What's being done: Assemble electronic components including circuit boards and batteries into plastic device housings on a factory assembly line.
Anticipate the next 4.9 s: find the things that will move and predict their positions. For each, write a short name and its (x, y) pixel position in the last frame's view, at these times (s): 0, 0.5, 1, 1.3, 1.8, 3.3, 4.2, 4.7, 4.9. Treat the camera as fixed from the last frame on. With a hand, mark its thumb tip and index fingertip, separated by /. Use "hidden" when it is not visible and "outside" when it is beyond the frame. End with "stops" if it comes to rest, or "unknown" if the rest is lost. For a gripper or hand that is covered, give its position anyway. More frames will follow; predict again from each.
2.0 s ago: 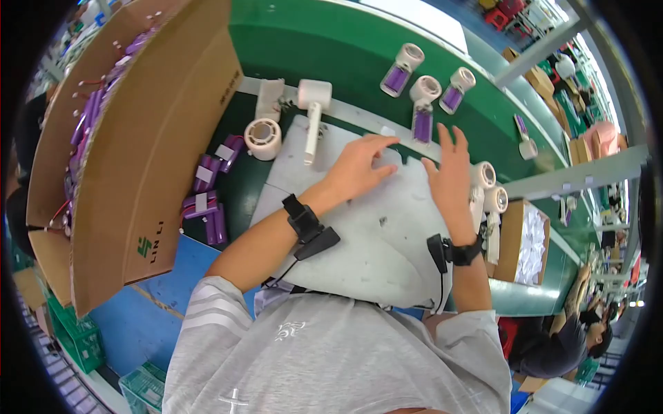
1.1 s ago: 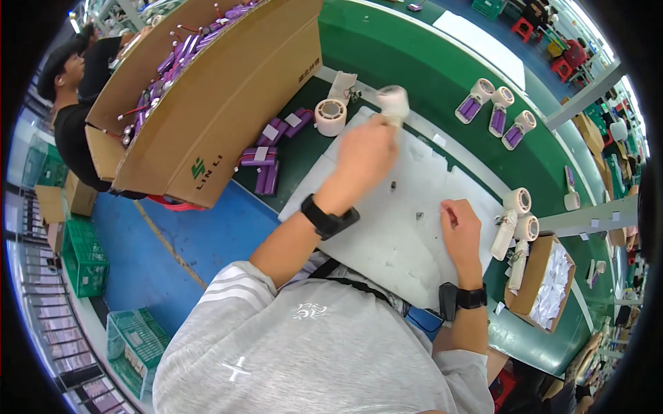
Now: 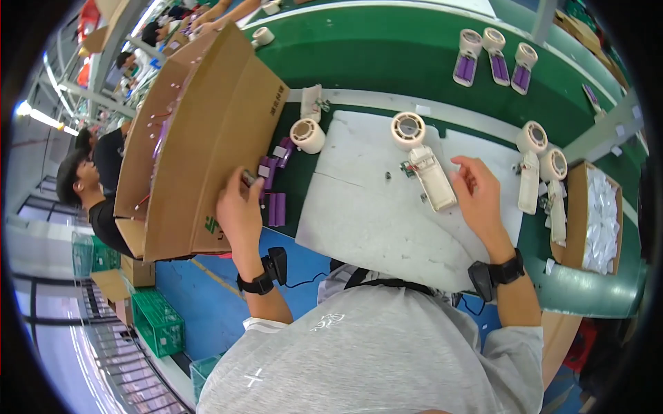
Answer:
cream handheld fan housing: (422, 158) (423, 161) (450, 163) stops
purple two-cell battery pack: (250, 180) (491, 174) (481, 181) (469, 187) (466, 189) (485, 194) (473, 200) stops
left hand: (258, 186)/(243, 170) (423, 191)/(426, 145) (430, 181)/(439, 164) (434, 188)/(443, 175) (440, 190)/(449, 166) (443, 185)/(443, 178) (441, 175)/(445, 172) (437, 180)/(445, 172) (435, 181)/(448, 165)
right hand: (455, 174)/(455, 157) (479, 164)/(479, 142) (466, 182)/(476, 143) (455, 186)/(459, 149) (451, 188)/(453, 154) (457, 184)/(473, 172) (455, 188)/(456, 180) stops

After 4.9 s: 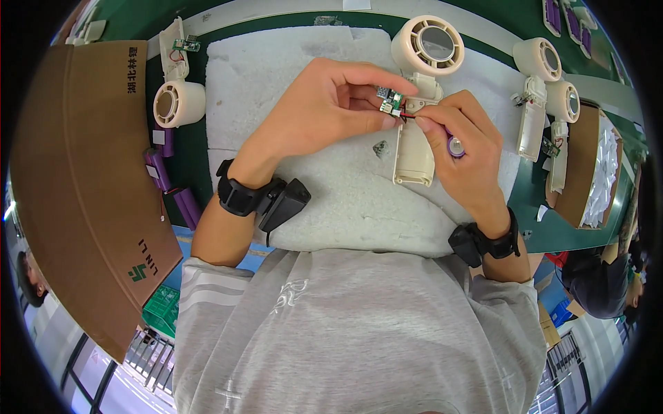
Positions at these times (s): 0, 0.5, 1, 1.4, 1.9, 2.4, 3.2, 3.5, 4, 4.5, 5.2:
purple two-cell battery pack: (455, 144) (458, 142) (462, 147) (465, 135) (461, 147) (452, 134) (453, 127) (454, 127) (456, 123) (463, 133) (461, 134)
left hand: (395, 122)/(415, 93) (388, 122)/(405, 88) (391, 121)/(401, 85) (392, 118)/(402, 83) (392, 118)/(411, 86) (388, 114)/(422, 85) (390, 110)/(410, 91) (388, 109)/(410, 91) (391, 105)/(412, 89) (402, 121)/(420, 87) (404, 122)/(425, 92)
right hand: (420, 121)/(422, 112) (421, 118)/(423, 109) (425, 121)/(423, 108) (424, 122)/(420, 105) (422, 123)/(419, 110) (421, 111)/(431, 89) (418, 112)/(430, 82) (420, 112)/(427, 83) (418, 107)/(426, 80) (429, 110)/(436, 90) (428, 115)/(433, 99)

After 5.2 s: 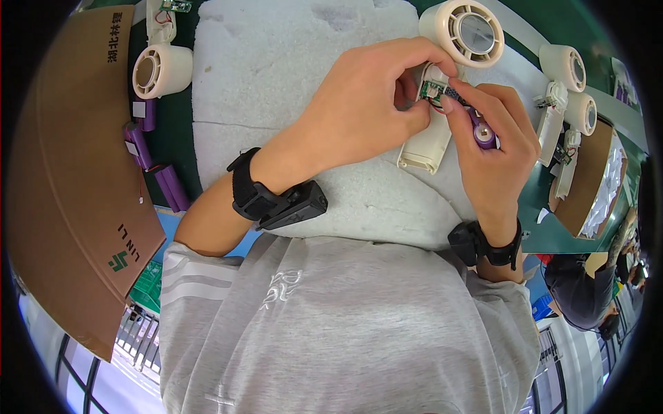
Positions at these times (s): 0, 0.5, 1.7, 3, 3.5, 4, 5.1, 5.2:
cream handheld fan housing: (441, 82) (442, 83) (440, 83) (419, 65) stops
purple two-cell battery pack: (482, 128) (483, 126) (490, 140) (463, 98) stops
left hand: (420, 106)/(448, 76) (420, 105)/(447, 77) (419, 107)/(451, 92) (429, 80)/(462, 55) (423, 76)/(463, 61) (414, 79)/(454, 65) stops
right hand: (447, 102)/(457, 86) (450, 99)/(460, 82) (457, 129)/(458, 101) (474, 116)/(477, 108) (480, 116)/(482, 106) (476, 116)/(482, 110) stops

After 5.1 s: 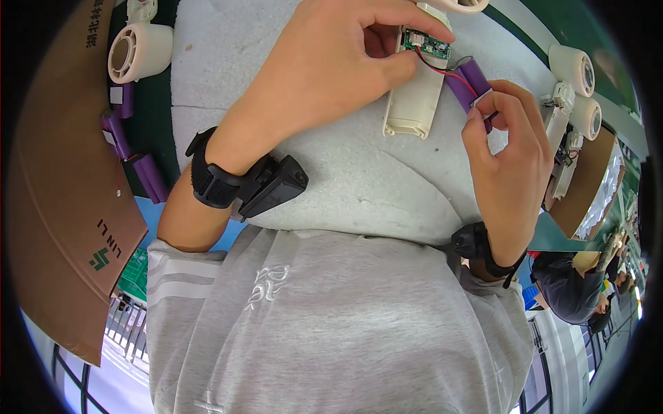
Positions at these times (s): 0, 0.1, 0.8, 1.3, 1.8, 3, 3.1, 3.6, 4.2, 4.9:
purple two-cell battery pack: (473, 90) (472, 90) (471, 90) (470, 91) (474, 99) (456, 156) (461, 159) (504, 144) (455, 135) (430, 120)
left hand: (418, 61)/(470, 52) (419, 62)/(466, 50) (420, 64)/(463, 50) (419, 64)/(467, 52) (422, 58)/(458, 36) (432, 70)/(453, 35) (430, 71)/(448, 34) (444, 68)/(453, 39) (434, 57)/(456, 35) (422, 62)/(454, 40)
right hand: (480, 113)/(487, 109) (478, 112)/(487, 110) (485, 115)/(492, 110) (481, 110)/(489, 105) (622, 161)/(614, 131) (470, 190)/(453, 77) (467, 213)/(452, 76) (488, 213)/(488, 73) (446, 180)/(466, 92) (426, 149)/(436, 86)

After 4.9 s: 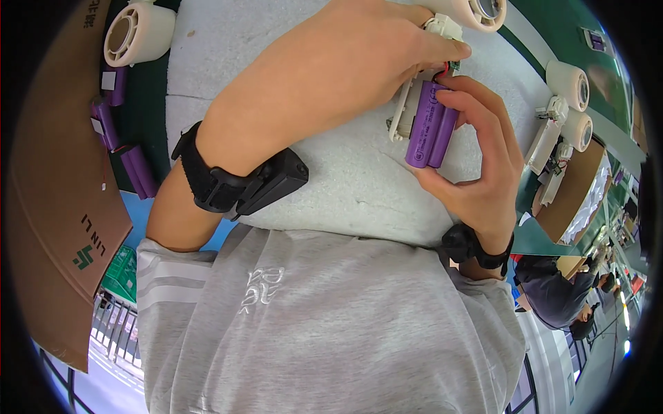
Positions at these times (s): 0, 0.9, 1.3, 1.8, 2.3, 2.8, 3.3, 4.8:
cream handheld fan housing: (441, 58) (444, 66) (434, 59) (438, 61) (421, 86) (518, 44) (535, 94) hidden
purple two-cell battery pack: (432, 125) (424, 122) (416, 117) (420, 109) (414, 107) (430, 100) (442, 130) hidden
left hand: (431, 68)/(464, 50) (443, 61)/(464, 46) (439, 60)/(460, 43) (442, 59)/(457, 40) (427, 91)/(459, 45) (418, 88)/(454, 52) (411, 86)/(441, 41) outside
right hand: (424, 153)/(441, 93) (409, 148)/(439, 77) (404, 143)/(435, 81) (405, 140)/(430, 112) (399, 135)/(440, 119) (391, 125)/(437, 73) (383, 126)/(420, 60) unknown

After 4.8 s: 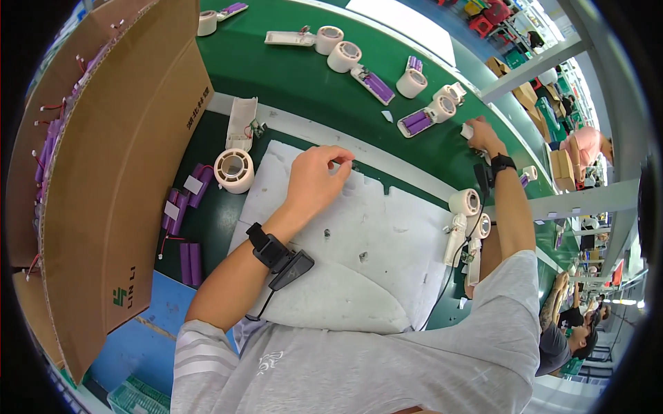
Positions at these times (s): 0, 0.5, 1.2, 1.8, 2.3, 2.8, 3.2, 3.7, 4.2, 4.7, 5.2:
purple two-cell battery pack: (191, 264) (191, 264) (191, 264) (191, 264) (191, 264) (191, 264) (197, 255) (200, 253) (191, 262) (409, 241) (405, 236)
cream handheld fan housing: (469, 132) (482, 141) (482, 126) (312, 162) (316, 150) (320, 150) (292, 157) stops
cream handheld fan housing: (452, 94) (460, 98) (429, 84) (239, 131) (248, 133) stops
cream handheld fan housing: (308, 39) (308, 39) (308, 39) (308, 39) (308, 39) (308, 39) (308, 39) (388, 68) (407, 112) (386, 262) (384, 243)
left hand: (348, 165)/(349, 158) (348, 168)/(350, 162) (363, 186)/(363, 181) (392, 234)/(374, 229) (391, 229)/(378, 225) (388, 281)/(377, 273) (218, 252)/(210, 237) (208, 263)/(198, 242) (176, 279)/(166, 241) (414, 261)/(426, 195) (371, 263)/(392, 219)
right hand: (472, 141)/(469, 124) (465, 96)/(475, 91) (438, 87)/(442, 66) (257, 166)/(246, 130) (315, 174)/(319, 139) (333, 186)/(343, 172) (324, 180)/(322, 159) (402, 74)/(405, 53) (422, 108)/(416, 80) (408, 259)/(411, 226) (384, 241)/(396, 238)

